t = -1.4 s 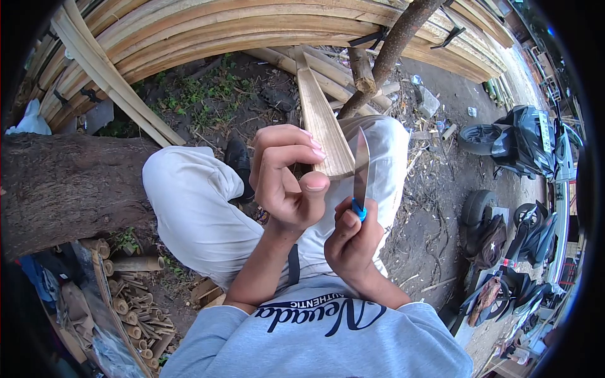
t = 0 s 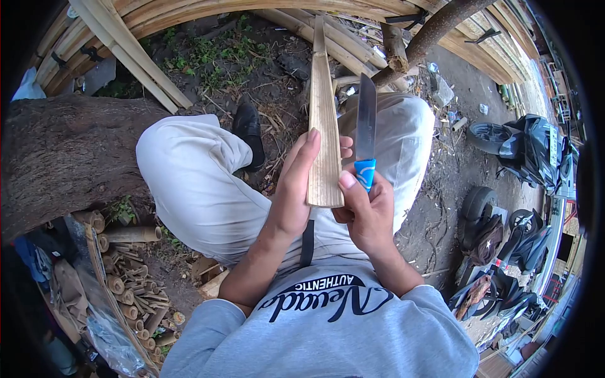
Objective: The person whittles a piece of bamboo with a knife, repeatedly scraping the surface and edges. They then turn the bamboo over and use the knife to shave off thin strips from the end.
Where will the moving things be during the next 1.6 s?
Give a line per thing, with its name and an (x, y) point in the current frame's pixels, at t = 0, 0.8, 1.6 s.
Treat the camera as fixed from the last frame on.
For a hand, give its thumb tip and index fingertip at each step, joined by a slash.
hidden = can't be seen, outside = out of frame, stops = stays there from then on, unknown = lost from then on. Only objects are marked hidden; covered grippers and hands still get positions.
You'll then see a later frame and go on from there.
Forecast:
flat tapered bamboo piece: (323, 118) (368, 118) (362, 102)
knife with blue handle: (365, 142) (387, 205) (382, 218)
left hand: (298, 131)/(334, 132) (364, 133)/(377, 140) (388, 162)/(380, 113)
right hand: (344, 172)/(338, 183) (391, 229)/(383, 214) (371, 225)/(380, 219)

